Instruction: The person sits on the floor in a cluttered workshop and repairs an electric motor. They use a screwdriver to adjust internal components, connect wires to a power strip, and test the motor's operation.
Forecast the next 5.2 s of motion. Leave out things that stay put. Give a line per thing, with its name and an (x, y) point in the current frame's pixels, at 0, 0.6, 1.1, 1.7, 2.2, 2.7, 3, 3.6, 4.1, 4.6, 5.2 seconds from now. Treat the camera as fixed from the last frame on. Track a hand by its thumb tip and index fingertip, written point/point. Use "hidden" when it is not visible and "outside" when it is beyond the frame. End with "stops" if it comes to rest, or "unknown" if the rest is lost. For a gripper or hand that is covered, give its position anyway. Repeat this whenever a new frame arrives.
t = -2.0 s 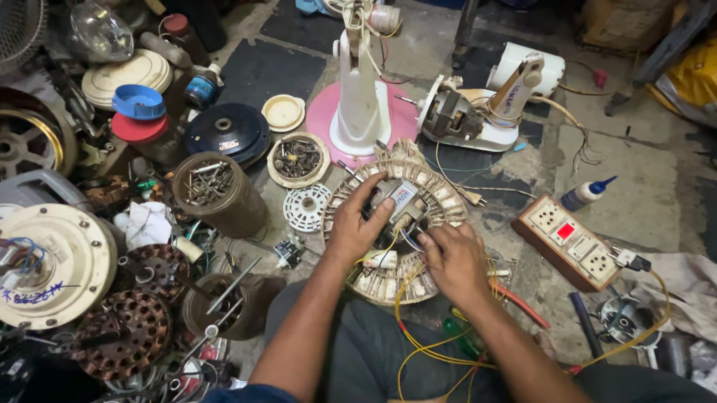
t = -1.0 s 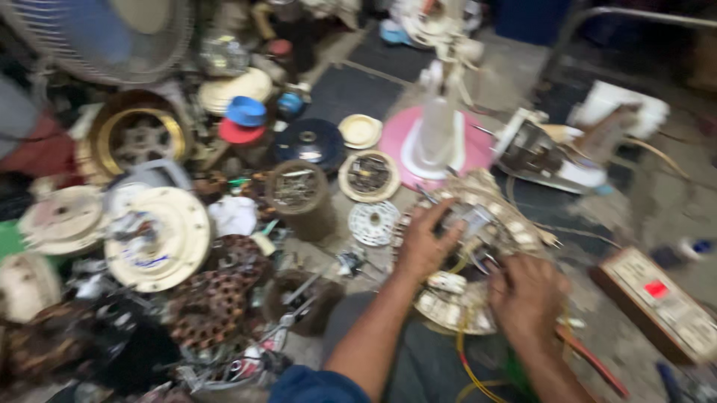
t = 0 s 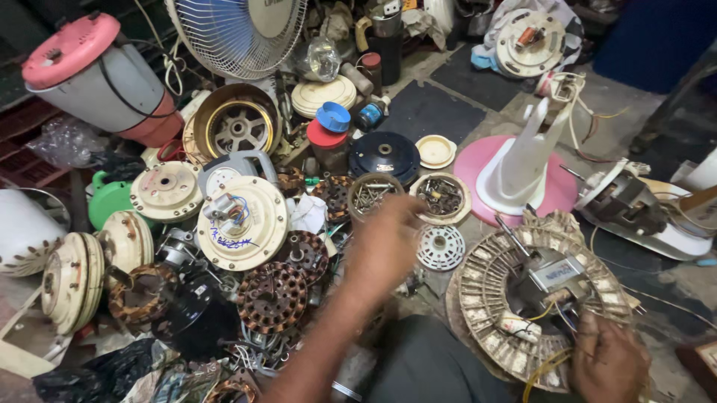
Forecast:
long thin screw: hidden hidden hidden hidden hidden hidden (429, 219) (574, 318) (557, 300) stops
left hand: (412, 232)/(419, 211) (369, 208)/(362, 195) (355, 193)/(354, 187) (349, 194)/(360, 179) (360, 183)/(372, 179) (350, 178)/(352, 170) (422, 219)/(430, 211) (567, 313)/(572, 306) (534, 299)/(527, 261) (544, 301)/(526, 259) (542, 304)/(527, 258)
right hand: (582, 319)/(584, 319) (573, 326)/(579, 320) (572, 325)/(577, 323) (569, 327)/(577, 322) (572, 330)/(581, 322) (580, 328)/(589, 320) (651, 337)/(654, 326) (636, 329)/(643, 328) (567, 308)/(570, 309) (563, 304)/(568, 303) (558, 305)/(565, 304)

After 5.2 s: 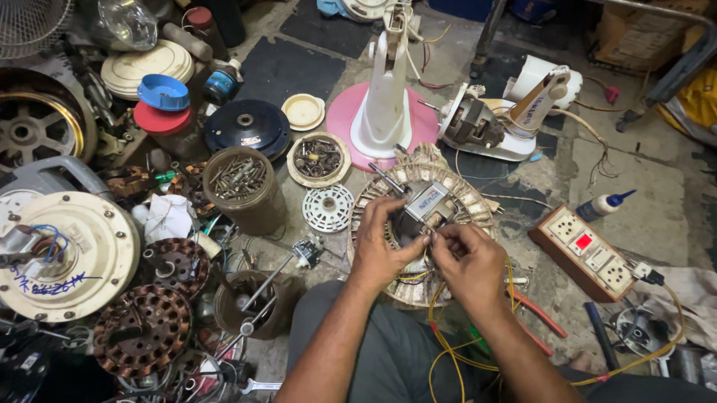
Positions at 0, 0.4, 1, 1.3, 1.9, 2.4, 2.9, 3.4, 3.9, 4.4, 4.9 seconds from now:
yellow screwdriver: (489, 326) (489, 326) (489, 326) (489, 326) (489, 326) (530, 300) (476, 254) (475, 267) (461, 257) (454, 248) (450, 248)
left hand: (424, 241)/(402, 202) (425, 240)/(400, 202) (426, 240)/(404, 203) (426, 238)/(404, 202) (432, 238)/(432, 224) (441, 245)/(446, 228) (446, 245)/(448, 226) (424, 236)/(435, 221) (425, 236)/(434, 217) (424, 236)/(413, 202) (426, 238)/(409, 204)
right hand: (436, 237)/(442, 234) (437, 234)/(441, 233) (439, 237)/(448, 239) (438, 233)/(446, 239) (485, 328)/(487, 318) (521, 310)/(529, 293) (487, 280)/(483, 256) (470, 278)/(470, 257) (470, 266)/(461, 255) (463, 263)/(463, 255) (460, 262)/(461, 253)

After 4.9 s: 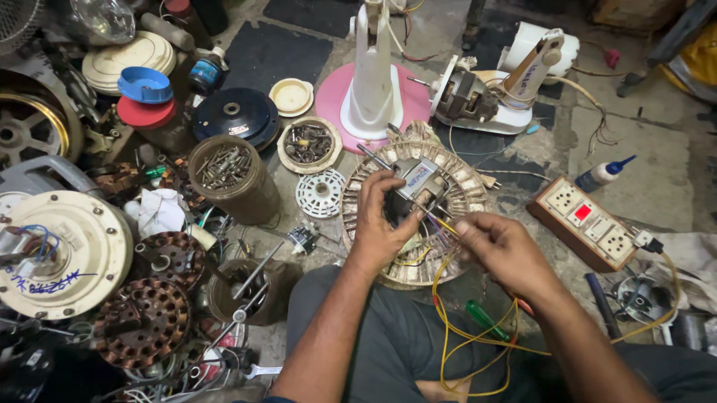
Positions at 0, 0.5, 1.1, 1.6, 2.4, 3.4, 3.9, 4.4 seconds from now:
right hand: (455, 239)/(456, 230) (446, 236)/(446, 234) (443, 231)/(446, 225) (443, 230)/(446, 228) (447, 235)/(447, 230) (452, 225)/(453, 227) (453, 225)/(449, 231) (445, 231)/(452, 221)

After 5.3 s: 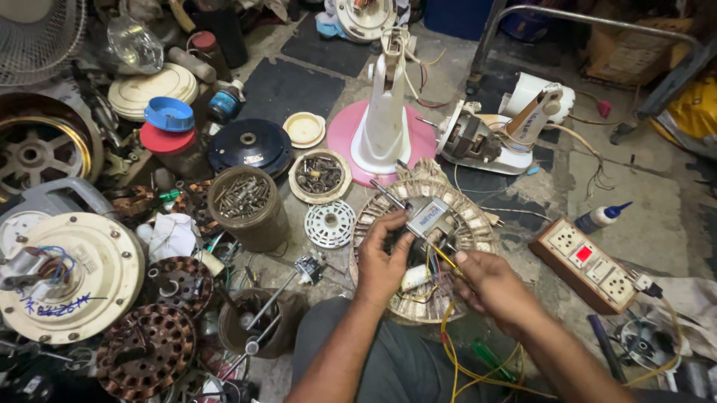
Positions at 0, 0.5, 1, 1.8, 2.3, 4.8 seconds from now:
left hand: (410, 234)/(405, 222) (411, 236)/(406, 221) (409, 236)/(404, 221) (410, 235)/(405, 221) (416, 236)/(410, 224) (215, 181)/(208, 180)
right hand: (457, 259)/(448, 263) (450, 262)/(447, 272) (450, 267)/(458, 261) (453, 271)/(458, 261) (458, 273)/(469, 264) unknown

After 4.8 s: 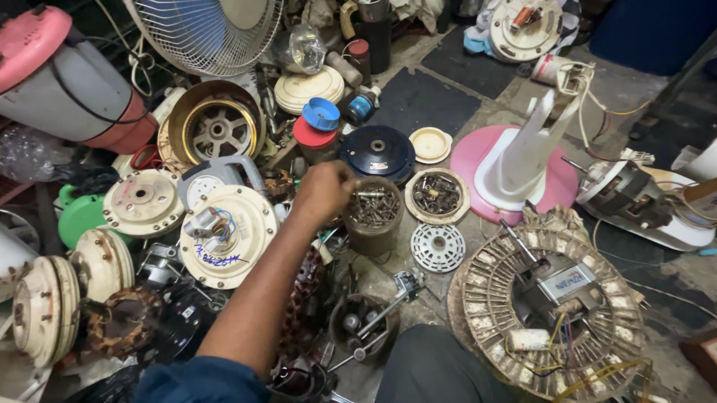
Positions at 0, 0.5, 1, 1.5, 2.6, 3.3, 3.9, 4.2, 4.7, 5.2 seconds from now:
small grey electric motor: (563, 290) (563, 290) (563, 290) (563, 290) (577, 279) (563, 289) (567, 294) (570, 292) (575, 297) (576, 303)
yellow screwdriver: hidden hidden hidden hidden (661, 354) (691, 345) (682, 344) (679, 345) (650, 325) (641, 318)
long thin screw: (367, 194) (376, 191) (385, 189) (395, 186) hidden (640, 308) (636, 308) (639, 306) (618, 306) hidden
left hand: (358, 183)/(351, 180) (365, 213)/(378, 210) (368, 214)/(372, 212) (394, 196)/(399, 180) (620, 317)/(581, 248) (581, 297)/(548, 248) (588, 307)/(555, 255) (591, 309)/(558, 255) (601, 320)/(569, 263) (595, 334)/(577, 265)

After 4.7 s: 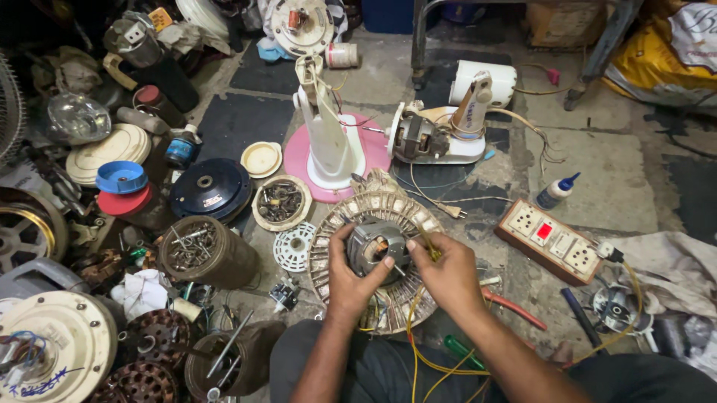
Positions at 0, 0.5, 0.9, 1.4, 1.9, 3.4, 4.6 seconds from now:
yellow screwdriver: (429, 244) (427, 240) (446, 287) (445, 283) (433, 265) (427, 261) (431, 257)
left hand: (389, 260)/(355, 225) (394, 272)/(359, 224) (395, 276)/(359, 226) (398, 276)/(362, 227) stops
right hand: (413, 245)/(415, 243) (425, 248)/(423, 241) (438, 289)/(437, 268) (438, 286)/(438, 266) (433, 271)/(438, 265) (436, 261)/(443, 261) (438, 252)/(440, 254)

